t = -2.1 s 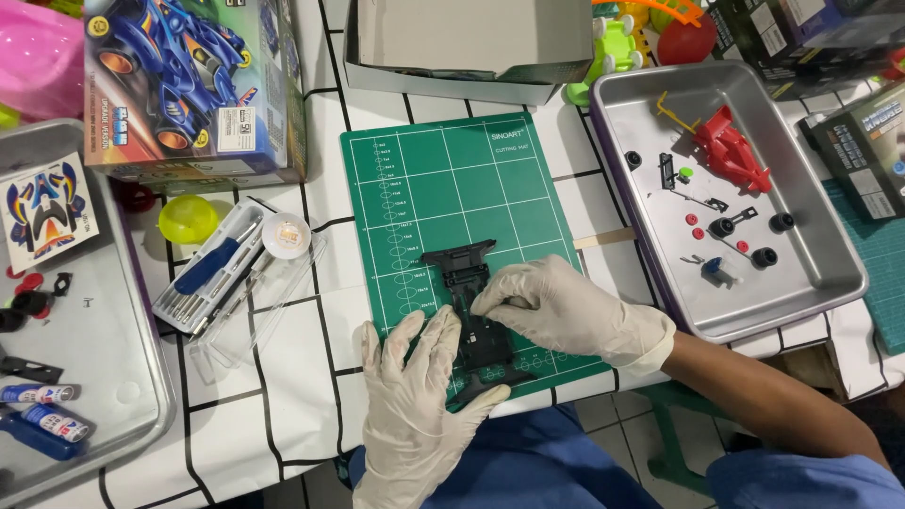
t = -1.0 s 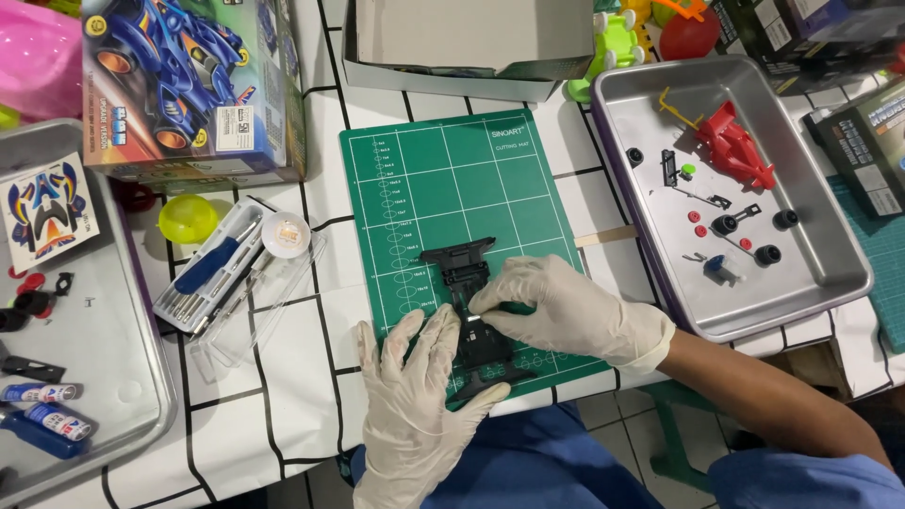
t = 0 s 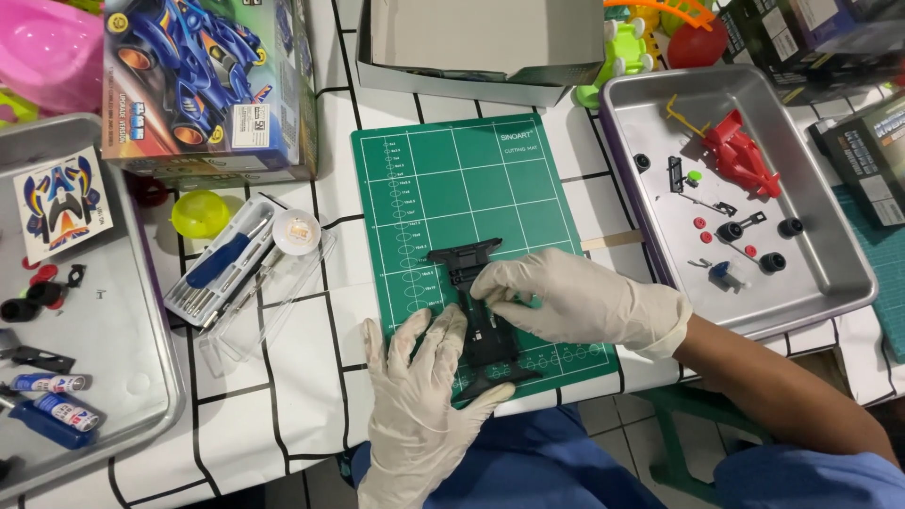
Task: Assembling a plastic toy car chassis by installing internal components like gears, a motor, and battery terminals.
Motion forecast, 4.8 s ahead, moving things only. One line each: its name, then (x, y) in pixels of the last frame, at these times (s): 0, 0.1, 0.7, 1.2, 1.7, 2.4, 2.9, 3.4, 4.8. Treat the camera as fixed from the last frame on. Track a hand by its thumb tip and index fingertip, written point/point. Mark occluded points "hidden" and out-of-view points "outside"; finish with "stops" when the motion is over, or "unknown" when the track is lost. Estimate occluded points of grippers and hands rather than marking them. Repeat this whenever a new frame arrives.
small metal battery terminal: (491, 318) (492, 318) hidden hidden hidden (489, 324) (498, 340) (497, 341) hidden
left hand: (521, 383)/(452, 334) (521, 383)/(452, 334) (519, 384)/(454, 325) (521, 382)/(457, 331) (517, 387)/(458, 318) stops
right hand: (493, 310)/(476, 299) (493, 308)/(479, 301) (497, 323)/(488, 318) (494, 316)/(486, 315) (513, 310)/(496, 298) (496, 324)/(491, 317) (513, 346)/(505, 338) (513, 351)/(504, 341) (510, 333)/(524, 333)

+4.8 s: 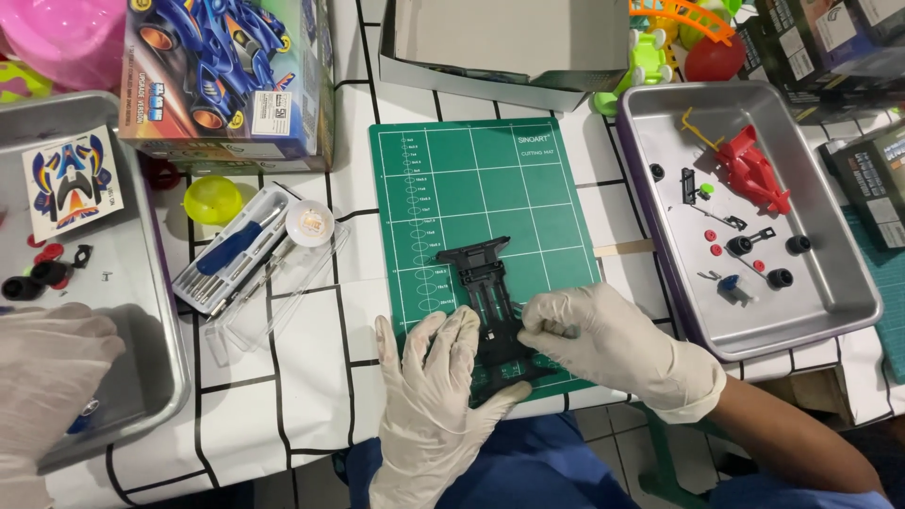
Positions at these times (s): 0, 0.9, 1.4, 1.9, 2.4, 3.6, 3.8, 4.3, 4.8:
left hand: (536, 383)/(469, 312) (536, 385)/(469, 310) (539, 381)/(467, 315) (537, 383)/(469, 313) (535, 382)/(468, 313) (536, 381)/(469, 314) (534, 382)/(469, 312) (529, 389)/(463, 312) (515, 393)/(463, 311)
right hand: (523, 336)/(537, 336) (516, 333)/(506, 328) (526, 329)/(518, 334) (510, 343)/(506, 338) (514, 322)/(498, 314) (510, 338)/(505, 310) (518, 324)/(507, 312) (546, 351)/(527, 297) (536, 386)/(532, 305)

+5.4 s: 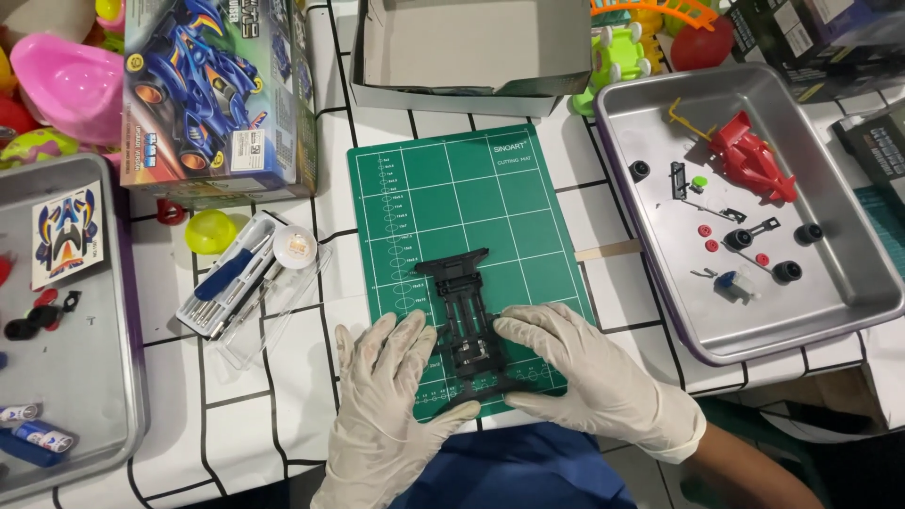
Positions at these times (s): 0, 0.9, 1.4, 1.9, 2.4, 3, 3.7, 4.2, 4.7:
silver motor with blue cap: (734, 284) (734, 284) (734, 284) (734, 284) (734, 284) (734, 280) (540, 310) (473, 321) (451, 342)
black toy wheel: (788, 271) (788, 271) (791, 265) (817, 253) (788, 262) (761, 274) hidden hidden (745, 318)
left hand: (482, 409)/(433, 326) (476, 418)/(430, 323) (456, 412)/(419, 321) (495, 374)/(528, 289) (636, 389)/(629, 178) (453, 397)/(421, 305) (548, 357)/(529, 300) (485, 341)/(490, 299) (457, 358)/(457, 323)
right hand: (504, 400)/(496, 323) (775, 272)/(773, 239) (787, 276)/(788, 254) (808, 270)/(784, 250) (765, 270)/(753, 262) (738, 299)/(732, 270) (547, 330)/(539, 302) (699, 284)/(707, 256) (748, 286)/(755, 274)

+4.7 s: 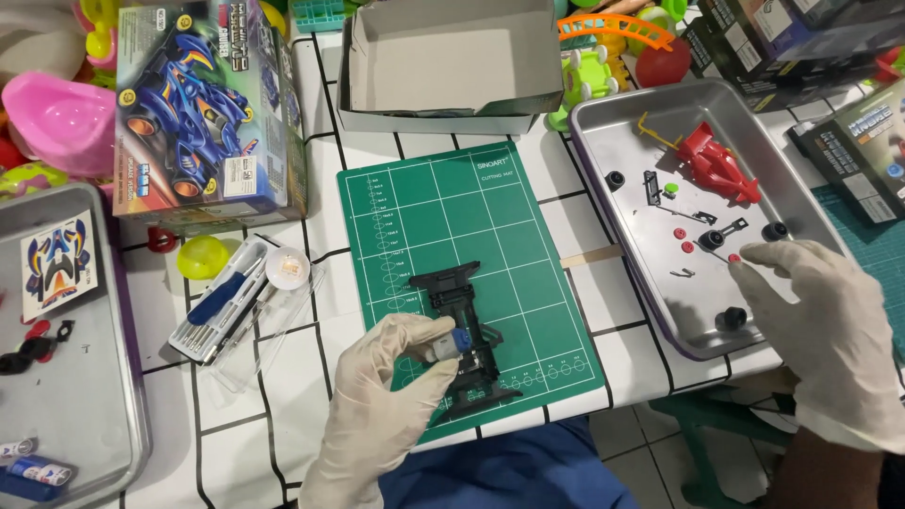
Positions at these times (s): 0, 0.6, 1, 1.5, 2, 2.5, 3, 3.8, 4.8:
silver motor with blue cap: (448, 345) (469, 372) (510, 305) (478, 344) (476, 341) (494, 326) (460, 359) stops
left hand: (455, 359)/(453, 325) (464, 388)/(466, 351) (454, 382)/(409, 337) (462, 371)/(449, 344) (454, 346)/(457, 335) (459, 365)/(445, 337) (485, 409)/(436, 348) (479, 399)/(455, 376) (482, 397)/(458, 377)
right hand: (723, 276)/(729, 265) (477, 385)/(469, 358) (509, 327)/(499, 299) (480, 348)/(475, 331) (482, 368)/(471, 327) (493, 342)/(487, 320) (473, 357)/(455, 337) (482, 364)/(455, 348) (470, 358)/(459, 342)

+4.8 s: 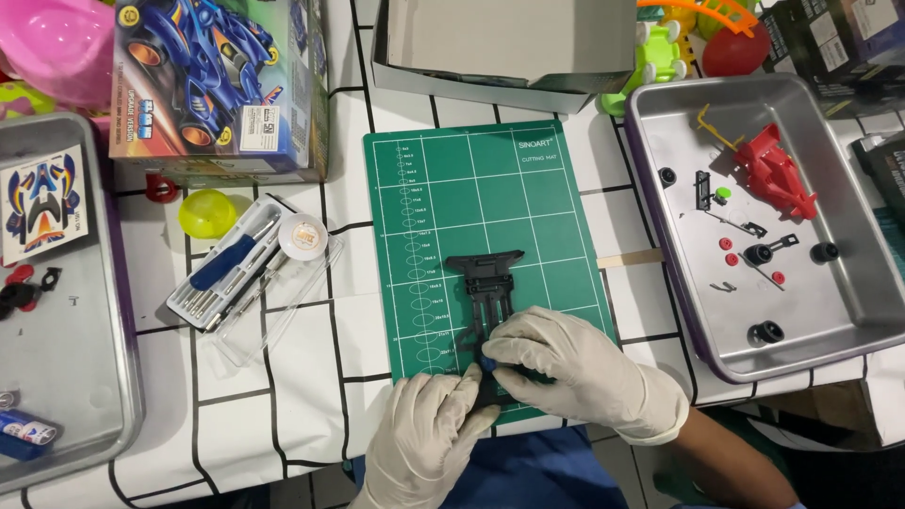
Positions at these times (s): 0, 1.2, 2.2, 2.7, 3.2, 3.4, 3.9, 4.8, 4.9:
black toy car chassis: (491, 320) (492, 324) (491, 324) (493, 324) (489, 328) (489, 324) (491, 327) (508, 324) (507, 323)
left hand: (500, 402)/(476, 378) (479, 405)/(481, 381) (491, 407)/(474, 385) (484, 404)/(483, 370) (490, 405)/(465, 397) (491, 398)/(460, 421) (491, 410)/(460, 390) (501, 400)/(508, 346) (503, 399)/(510, 346)
right hand: (496, 363)/(489, 348) (492, 364)/(487, 354) (499, 375)/(493, 352) (499, 368)/(492, 351) (496, 371)/(491, 354) (485, 367)/(477, 349) (536, 352)/(520, 333) (557, 359)/(539, 342) (557, 361)/(539, 346)

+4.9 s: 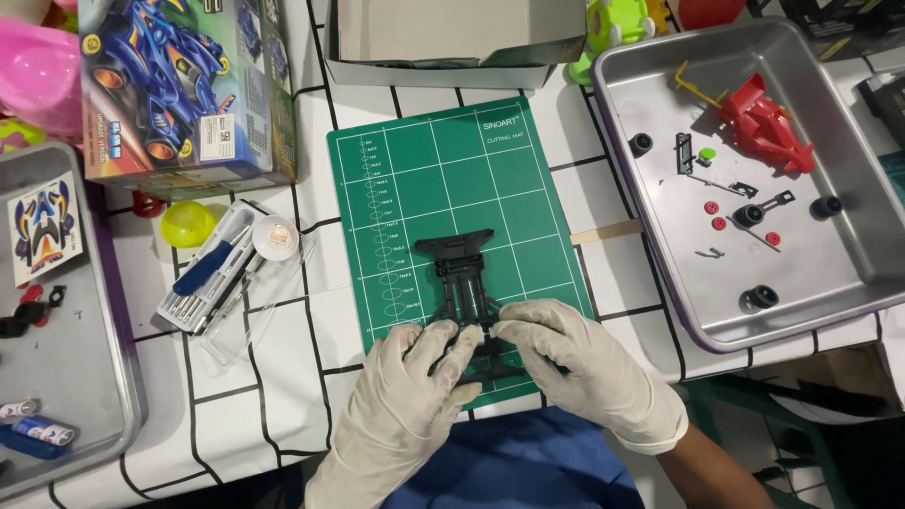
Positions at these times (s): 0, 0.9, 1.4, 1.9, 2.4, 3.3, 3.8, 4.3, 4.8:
black toy wheel: (761, 297) (761, 297) (761, 297) (761, 297) (761, 297) (761, 297) (792, 247) (779, 240) (767, 248)
left hand: (478, 382)/(474, 329) (480, 379)/(462, 331) (482, 380)/(464, 331) (482, 378)/(459, 331) (479, 381)/(461, 337) (472, 413)/(429, 333) (465, 350)/(451, 277) (426, 340)/(418, 317) (433, 359)/(444, 321)
right hand: (523, 340)/(497, 327) (513, 334)/(493, 323) (520, 335)/(490, 334) (492, 335)/(487, 328) (488, 341)/(486, 342) (753, 299)/(755, 258) (763, 257)/(764, 245) (780, 251)/(774, 229) (771, 261)/(760, 241)

